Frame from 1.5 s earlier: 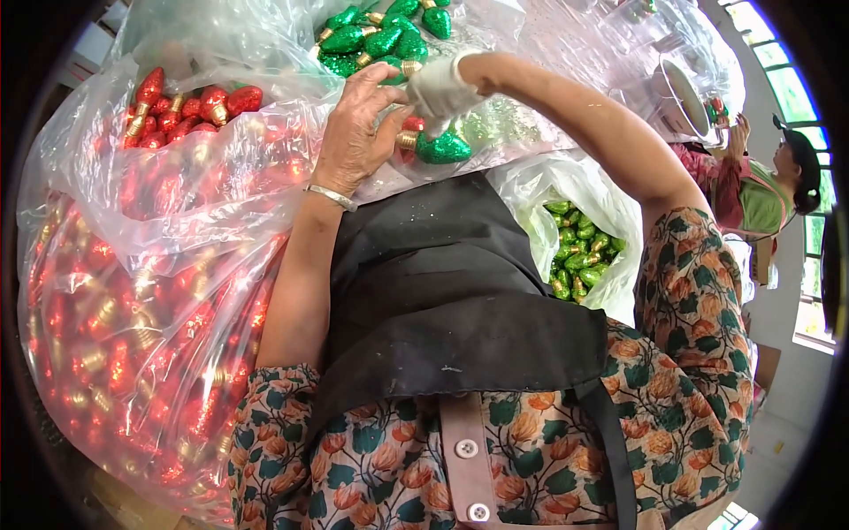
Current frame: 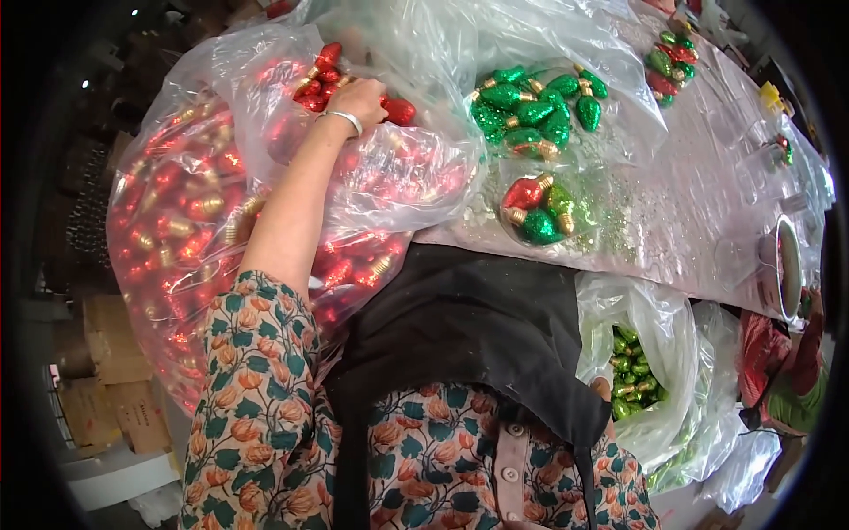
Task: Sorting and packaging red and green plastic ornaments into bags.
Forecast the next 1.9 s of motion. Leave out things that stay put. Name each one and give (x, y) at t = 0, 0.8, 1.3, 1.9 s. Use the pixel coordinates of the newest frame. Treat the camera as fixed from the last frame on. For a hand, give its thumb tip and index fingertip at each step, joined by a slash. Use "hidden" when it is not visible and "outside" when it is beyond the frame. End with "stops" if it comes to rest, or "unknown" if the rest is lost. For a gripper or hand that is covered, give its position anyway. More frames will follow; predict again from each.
red glitter bulb ornament: hidden (448, 43) (560, 176) (521, 235)
lime green glitter bulb ornament: hidden (654, 361) (581, 238) (592, 247)
left hand: (383, 105)/(377, 93) (467, 51)/(465, 34) (568, 196)/(551, 166) (540, 221)/(530, 213)
right hand: (593, 392)/(592, 387) (669, 345)/(665, 329) (570, 255)/(576, 237) (607, 215)/(596, 199)

